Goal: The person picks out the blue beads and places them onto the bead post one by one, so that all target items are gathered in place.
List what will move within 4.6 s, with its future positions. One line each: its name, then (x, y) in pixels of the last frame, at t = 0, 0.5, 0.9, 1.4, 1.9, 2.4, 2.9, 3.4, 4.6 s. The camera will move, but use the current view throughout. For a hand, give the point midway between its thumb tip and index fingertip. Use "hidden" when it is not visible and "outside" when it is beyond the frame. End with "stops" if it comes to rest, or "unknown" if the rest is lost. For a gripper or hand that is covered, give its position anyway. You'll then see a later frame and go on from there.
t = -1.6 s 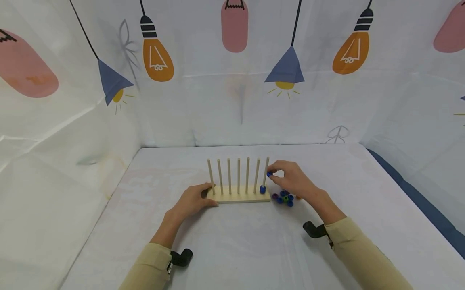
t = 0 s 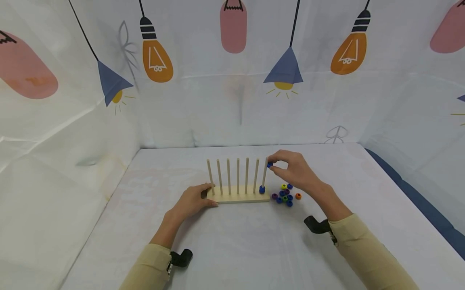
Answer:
blue bead: (270, 164) (270, 160) (270, 155) (268, 154) (266, 155) (266, 160) (265, 165) (264, 170) (262, 179)
right hand: (271, 166) (271, 161) (271, 157) (268, 156) (267, 157) (267, 162) (266, 168) (266, 173) (264, 182)

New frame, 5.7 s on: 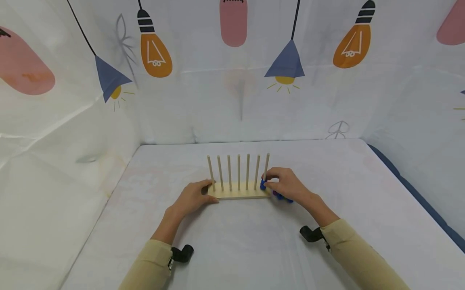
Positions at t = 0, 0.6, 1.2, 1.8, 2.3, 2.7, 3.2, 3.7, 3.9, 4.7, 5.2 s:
blue bead: (282, 190) (282, 190) (282, 190) (282, 190) (282, 190) (282, 190) (281, 188) (279, 187) (278, 186) (277, 177) (276, 171)
right hand: (264, 185) (267, 182) (274, 183) (280, 186) (284, 188) (283, 189) (281, 189) (280, 190) (280, 188) (278, 178) (276, 173)

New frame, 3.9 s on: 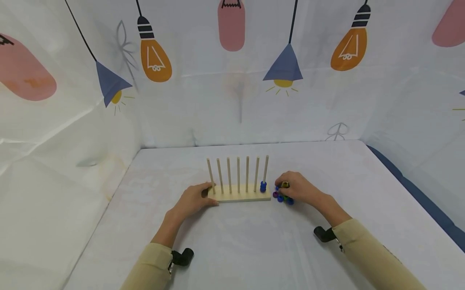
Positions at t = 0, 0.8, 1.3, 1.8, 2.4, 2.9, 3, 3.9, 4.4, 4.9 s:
blue bead: (277, 188) (276, 179) (275, 173) (273, 168) (273, 160) (272, 154) (272, 153) (267, 157) (265, 161) (265, 166)
right hand: (279, 190) (277, 180) (275, 175) (274, 170) (274, 162) (274, 156) (273, 154) (268, 158) (267, 162) (267, 169)

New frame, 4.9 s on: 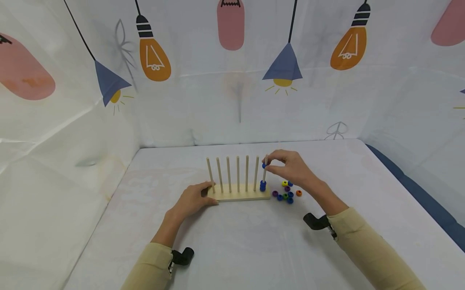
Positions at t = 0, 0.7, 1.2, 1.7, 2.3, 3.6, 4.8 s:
blue bead: (264, 166) (264, 172) (263, 175) (263, 179) stops
right hand: (266, 168) (266, 175) (265, 178) (264, 182) (268, 182) (286, 180) (293, 185)

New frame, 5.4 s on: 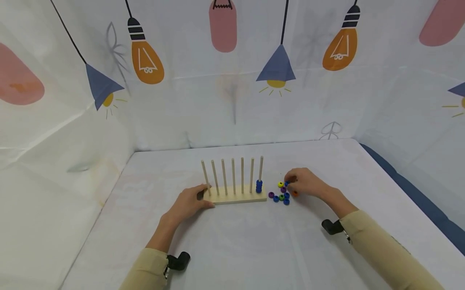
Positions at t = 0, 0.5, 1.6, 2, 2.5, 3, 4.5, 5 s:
blue bead: (287, 183) (284, 180) (278, 174) (275, 172) (273, 166) (271, 156) (261, 157) (260, 160)
right hand: (288, 186) (287, 182) (279, 176) (276, 174) (273, 168) (272, 158) (261, 158) (261, 163)

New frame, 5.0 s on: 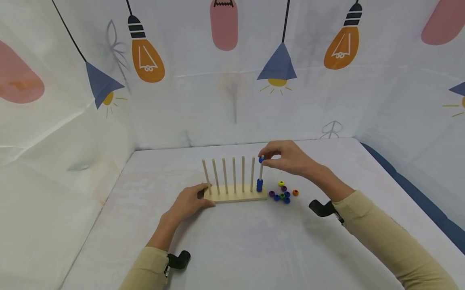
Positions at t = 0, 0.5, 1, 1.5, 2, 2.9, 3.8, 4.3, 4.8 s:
blue bead: (261, 160) (260, 166) (260, 170) (259, 174) (260, 178) stops
right hand: (262, 162) (262, 168) (261, 173) (261, 178) (261, 181) (268, 182) (284, 190) (288, 195) (288, 196)

